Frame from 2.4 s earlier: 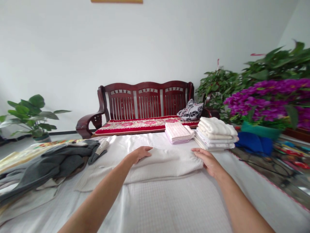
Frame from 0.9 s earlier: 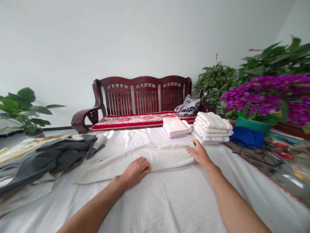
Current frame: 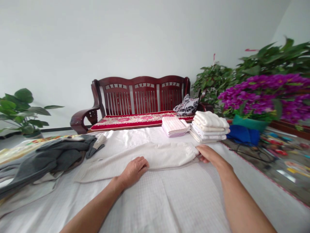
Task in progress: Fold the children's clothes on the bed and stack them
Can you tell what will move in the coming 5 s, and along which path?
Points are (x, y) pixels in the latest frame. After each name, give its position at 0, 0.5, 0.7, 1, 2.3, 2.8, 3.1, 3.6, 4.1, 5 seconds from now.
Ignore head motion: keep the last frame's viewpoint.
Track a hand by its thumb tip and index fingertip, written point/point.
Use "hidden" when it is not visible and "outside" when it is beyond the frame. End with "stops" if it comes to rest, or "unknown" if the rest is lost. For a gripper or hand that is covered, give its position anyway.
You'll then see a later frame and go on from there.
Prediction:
white ribbed children's pants: (144, 158) (144, 158) (144, 158) (145, 157) (151, 158) stops
left hand: (147, 167)/(147, 170) (147, 167)/(147, 170) (147, 170)/(147, 172) (149, 167)/(148, 172) (100, 153)/(97, 158) (97, 158)/(95, 160) (105, 156)/(110, 153) (129, 166)/(130, 154) (131, 158)/(136, 154) (122, 162)/(123, 153)
right hand: (193, 147)/(194, 152) (194, 151)/(192, 147) (196, 145)/(195, 145) (186, 149)/(189, 149) (194, 144)/(198, 143) (196, 146)/(201, 145) (183, 145)/(181, 142) (161, 171)/(155, 158) (167, 152)/(164, 147) (179, 150)/(179, 142)

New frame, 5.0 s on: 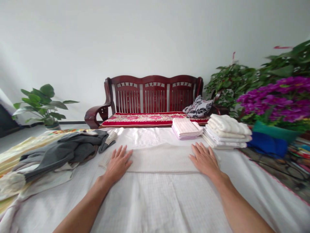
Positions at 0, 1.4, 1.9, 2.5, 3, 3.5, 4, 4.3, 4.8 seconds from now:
white ribbed children's pants: (161, 159) (161, 159) (161, 159) (158, 160) (160, 158) (164, 158) (170, 159) (172, 158) (172, 159)
left hand: (132, 160)/(133, 151) (131, 164)/(135, 157) (118, 164)/(121, 156) (107, 159)/(101, 159) (108, 158)/(104, 154) (125, 149)/(120, 140) (135, 165)/(137, 151) (129, 156)/(133, 150) (137, 163)/(139, 153)
right hand: (191, 154)/(191, 145) (168, 168)/(162, 160) (198, 154)/(200, 146) (153, 156)/(153, 147) (130, 167)/(131, 156) (135, 160)/(133, 152) unknown

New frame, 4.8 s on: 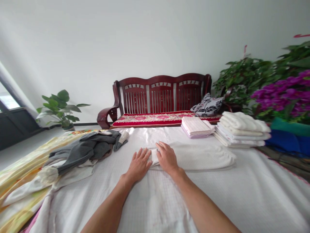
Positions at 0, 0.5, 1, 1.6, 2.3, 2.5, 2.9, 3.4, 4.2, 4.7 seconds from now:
white ribbed children's pants: (185, 157) (184, 158) (184, 157) (196, 156) (197, 157) (197, 157) (196, 156) (195, 158) (192, 157) (159, 157)
left hand: (150, 161)/(151, 151) (149, 162)/(151, 152) (145, 155)/(143, 151) (168, 147)/(163, 142) (168, 148)/(168, 144) (170, 153)/(171, 146) (177, 161)/(177, 151) (174, 158)/(170, 147) (169, 149)/(167, 150) (137, 151)/(134, 149)
right hand: (157, 152)/(155, 144) (157, 157)/(154, 150) (162, 157)/(155, 156) (166, 160)/(161, 157) (177, 152)/(176, 147) (179, 155)/(177, 148) (182, 156)/(182, 148) (194, 151)/(195, 147) (220, 149)/(225, 143) (186, 146)/(187, 141)

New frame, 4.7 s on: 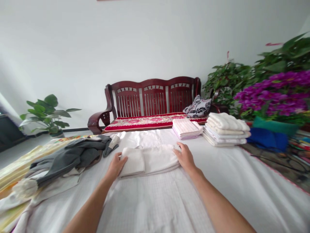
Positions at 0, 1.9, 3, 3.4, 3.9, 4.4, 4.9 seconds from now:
white ribbed children's pants: (149, 161) (149, 160) (162, 154) stops
left hand: (127, 156)/(124, 154) (128, 158)/(127, 157) (153, 153)/(155, 147) (155, 155)/(156, 148) (157, 156)/(157, 150) (161, 161)/(162, 152) (161, 162)/(162, 152)
right hand: (175, 148)/(177, 143) (148, 170)/(140, 166) (153, 175)/(149, 168) (164, 170)/(161, 172) (170, 152)/(168, 153) (169, 166)/(165, 159) (183, 148)/(185, 145)

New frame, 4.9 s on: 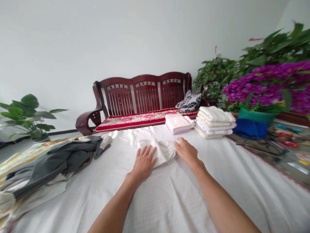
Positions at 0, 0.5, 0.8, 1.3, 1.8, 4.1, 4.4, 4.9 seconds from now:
white ribbed children's pants: (157, 153) (157, 152) (156, 153) (154, 154) (156, 153) (179, 118) stops
left hand: (155, 158)/(156, 148) (156, 159)/(157, 149) (155, 158)/(157, 148) (142, 151)/(139, 144) (149, 153)/(144, 155) (177, 124)/(174, 119) (171, 123)/(168, 117) (136, 155)/(138, 148)
right hand: (176, 142)/(177, 139) (177, 146)/(177, 142) (160, 149)/(157, 140) (161, 153)/(158, 146) (174, 148)/(176, 151) (181, 118)/(181, 117) (181, 113)/(181, 110) (175, 118)/(175, 116)

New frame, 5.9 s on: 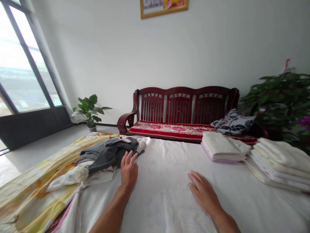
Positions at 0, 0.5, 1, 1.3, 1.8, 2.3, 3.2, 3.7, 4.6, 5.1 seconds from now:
dark gray pants with beige cuffs: (125, 146) (125, 146) (128, 145) (144, 162) (143, 166) (174, 180) (170, 179) (167, 184) (203, 183) (206, 186)
left hand: (134, 163)/(137, 154) (120, 146)/(118, 137) (123, 141)/(125, 137) (163, 188)/(175, 184) (141, 151)/(136, 144) (176, 179)/(180, 177) (168, 169)/(165, 164) (158, 168)/(154, 161) (173, 184)/(175, 171) (173, 179)/(175, 175)
right hand: (191, 183)/(187, 175) (192, 183)/(188, 175) (192, 183)/(188, 175) (192, 183)/(188, 176) (192, 183)/(188, 176) (200, 174)/(195, 170) (187, 192)/(186, 193) (182, 199)/(178, 199) (243, 176)/(239, 173) (257, 180)/(257, 179)

